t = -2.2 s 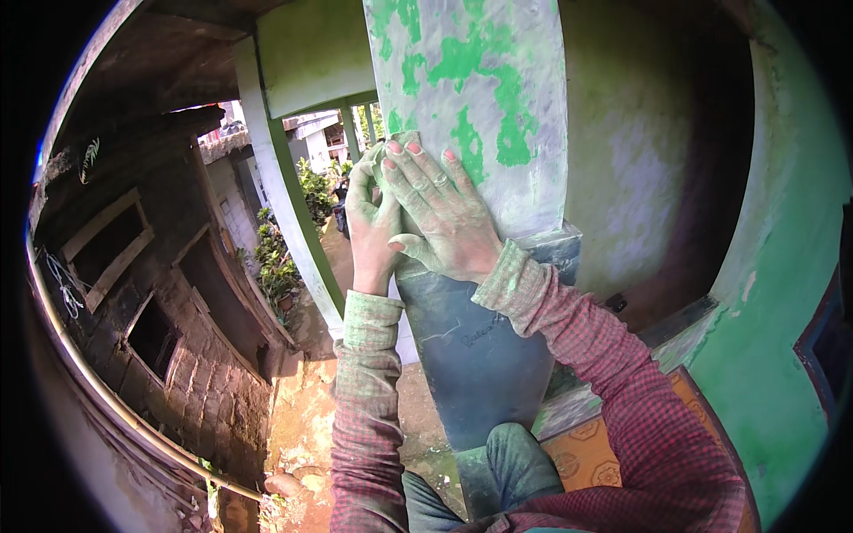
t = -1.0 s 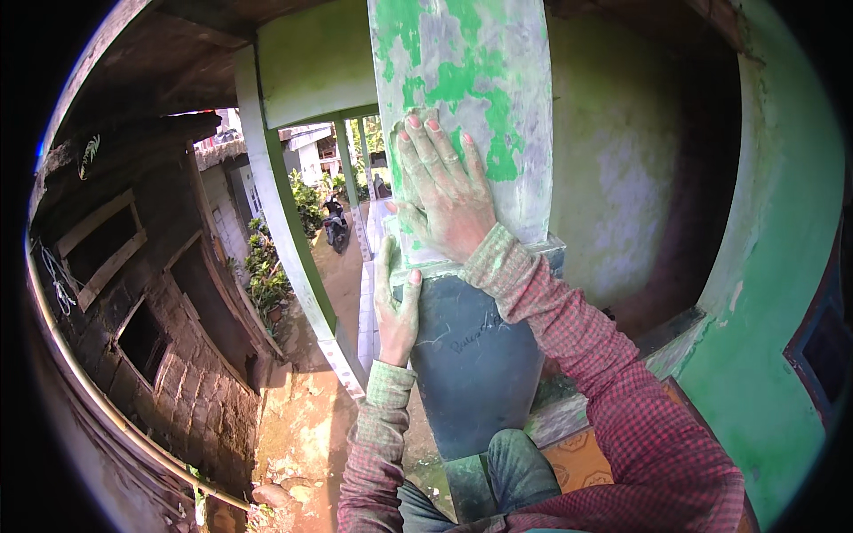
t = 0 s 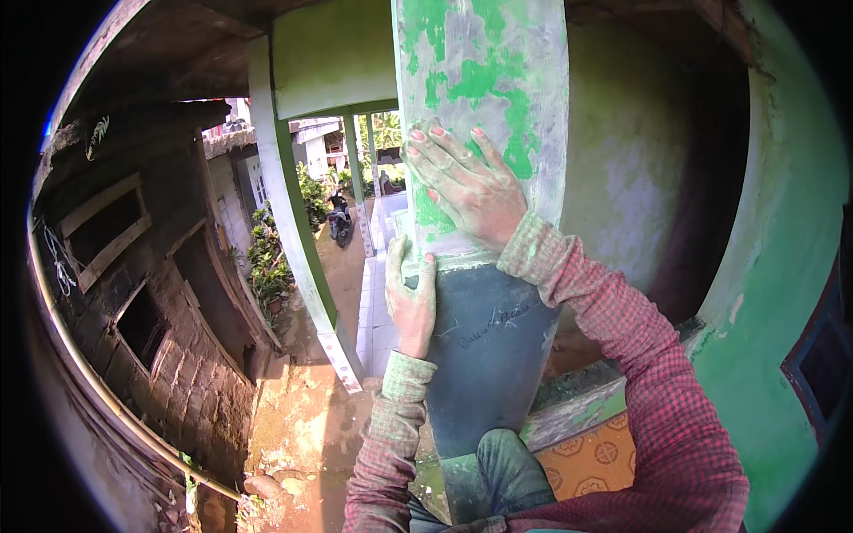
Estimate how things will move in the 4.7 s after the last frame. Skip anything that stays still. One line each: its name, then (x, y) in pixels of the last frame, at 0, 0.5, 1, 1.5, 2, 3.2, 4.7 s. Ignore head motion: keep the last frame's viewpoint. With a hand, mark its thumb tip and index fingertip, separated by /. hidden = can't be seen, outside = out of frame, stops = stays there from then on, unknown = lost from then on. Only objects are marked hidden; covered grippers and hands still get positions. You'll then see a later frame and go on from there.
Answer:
folded piece of sandpaper: (429, 137) (422, 132) (455, 168) (438, 92) (437, 144) stops
right hand: (431, 196)/(411, 151) (426, 193)/(402, 151) (456, 216)/(439, 174) (442, 157)/(423, 109) (434, 195)/(416, 149) (399, 205)/(411, 140) (431, 207)/(421, 159)

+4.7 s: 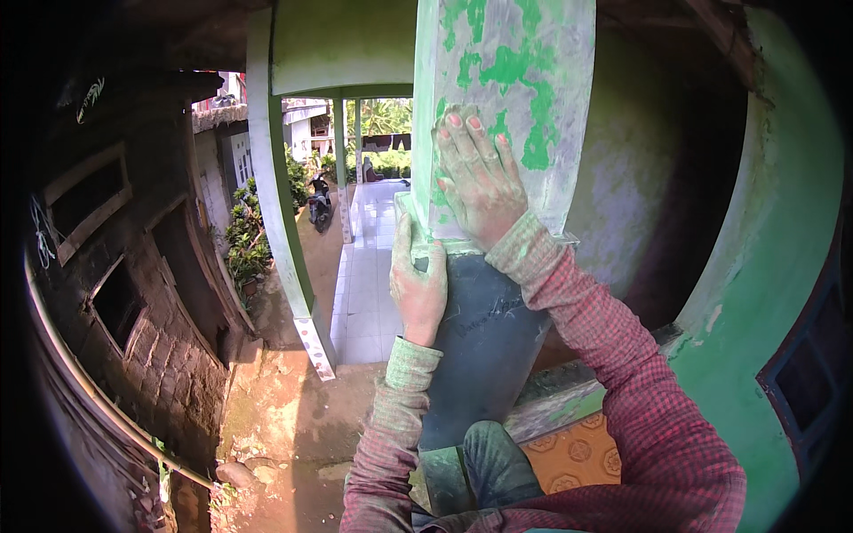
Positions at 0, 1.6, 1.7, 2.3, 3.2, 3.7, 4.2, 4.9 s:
folded piece of sandpaper: (457, 123) (452, 69) (460, 66) (445, 55) hidden hidden hidden hidden
left hand: (437, 244)/(405, 216) (435, 249)/(395, 215) (439, 249)/(400, 215) (438, 241)/(399, 206) (526, 116)/(504, 56) (496, 160)/(498, 104) (490, 158)/(496, 105) (496, 137)/(508, 84)
right hand: (445, 188)/(443, 137) (414, 163)/(437, 86) (417, 156)/(443, 80) (392, 129)/(428, 53) (449, 164)/(468, 101) (510, 255)/(525, 216) (511, 260)/(510, 245) (509, 260)/(509, 241)

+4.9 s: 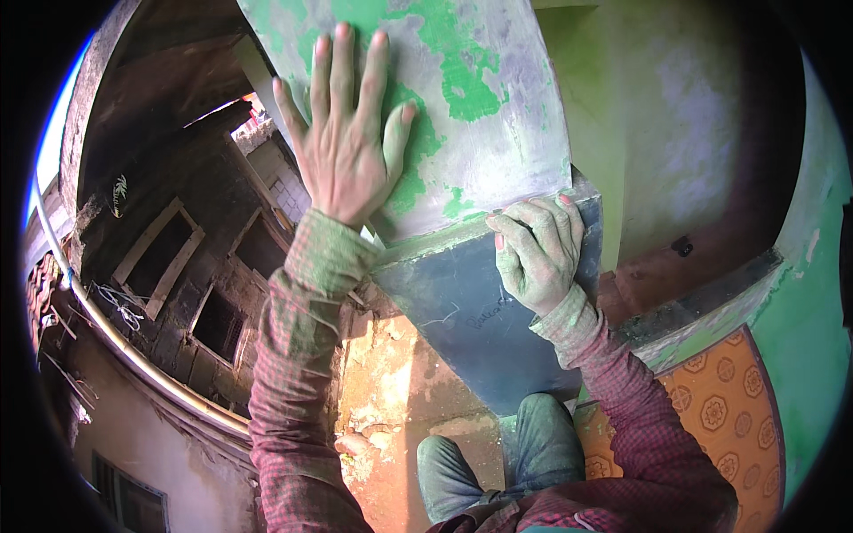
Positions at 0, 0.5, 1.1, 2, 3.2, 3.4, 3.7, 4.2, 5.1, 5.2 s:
left hand: (405, 102)/(379, 34) (435, 34)/outside (371, 15)/outside (414, 141)/(378, 65) (327, 34)/outside (375, 115)/(320, 56) (395, 122)/(334, 61) (335, 41)/outside (397, 103)/(356, 30) (375, 80)/(332, 13)

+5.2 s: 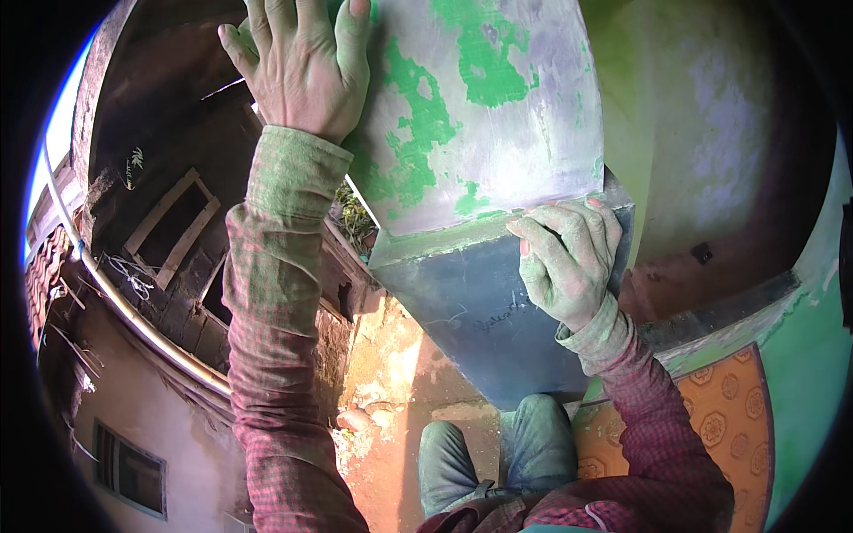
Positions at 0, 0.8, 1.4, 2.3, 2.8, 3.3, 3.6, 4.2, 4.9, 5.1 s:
folded piece of sandpaper: hidden hidden hidden hidden hidden hidden hidden (345, 113) (361, 120) (369, 121)
left hand: (401, 42)/outside outside unknown
right hand: (536, 240)/(521, 219) (538, 231)/(525, 210) (530, 238)/(517, 216) (540, 233)/(527, 210) (533, 232)/(522, 210) (540, 231)/(526, 208) (542, 228)/(526, 210) (543, 227)/(526, 209) (402, 180)/(398, 136) (390, 177)/(394, 130)

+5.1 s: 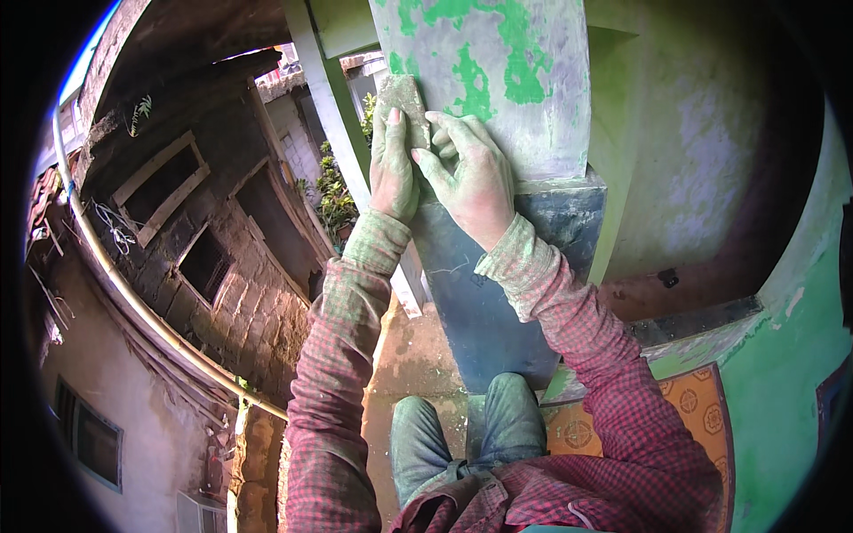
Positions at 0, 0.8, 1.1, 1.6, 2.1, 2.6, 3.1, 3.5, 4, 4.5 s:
folded piece of sandpaper: (405, 107) (440, 137) (434, 124) (487, 72) (450, 144) (450, 147) hidden hidden hidden hidden
left hand: (393, 111)/(398, 92) (406, 138)/(405, 130) (384, 143)/(384, 135) (403, 159)/(386, 140) (434, 190)/(403, 164) (438, 190)/(408, 166) (440, 192)/(411, 169) stops
right hand: (423, 150)/(432, 115) (466, 164)/(452, 150) (483, 152)/(491, 118) (477, 101)/(467, 72) (463, 159)/(444, 140) (427, 134)/(422, 76) (406, 125)/(379, 75) (405, 112)/(376, 67) (405, 83)/(376, 42) (406, 128)/(369, 101)

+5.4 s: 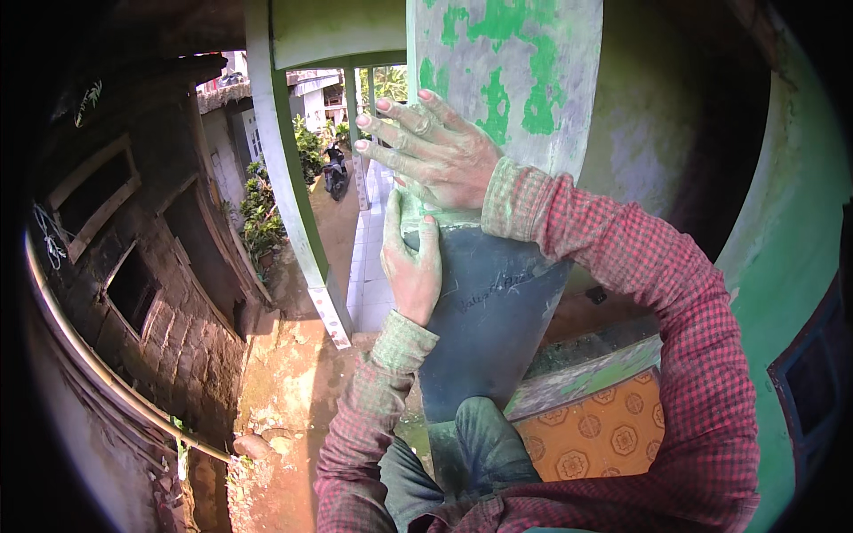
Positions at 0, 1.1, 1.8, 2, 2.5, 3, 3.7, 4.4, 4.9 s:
folded piece of sandpaper: hidden hidden (470, 180) (487, 191) (447, 204) (452, 205) (425, 213) (436, 209) (425, 213)
left hand: (427, 218)/(391, 192) (457, 242)/(393, 196) (456, 242)/(392, 196) (452, 243)/(392, 196) (447, 229)/(388, 185) (453, 239)/(389, 193) (458, 240)/(384, 191) stops
right hand: (393, 147)/(359, 110) (392, 158)/(369, 120) (481, 184)/(466, 156) (496, 191)/(492, 165) (464, 205)/(467, 197) (463, 210)/(459, 203) (453, 212)/(444, 203) (452, 217)/(447, 211) (453, 214)/(445, 204)

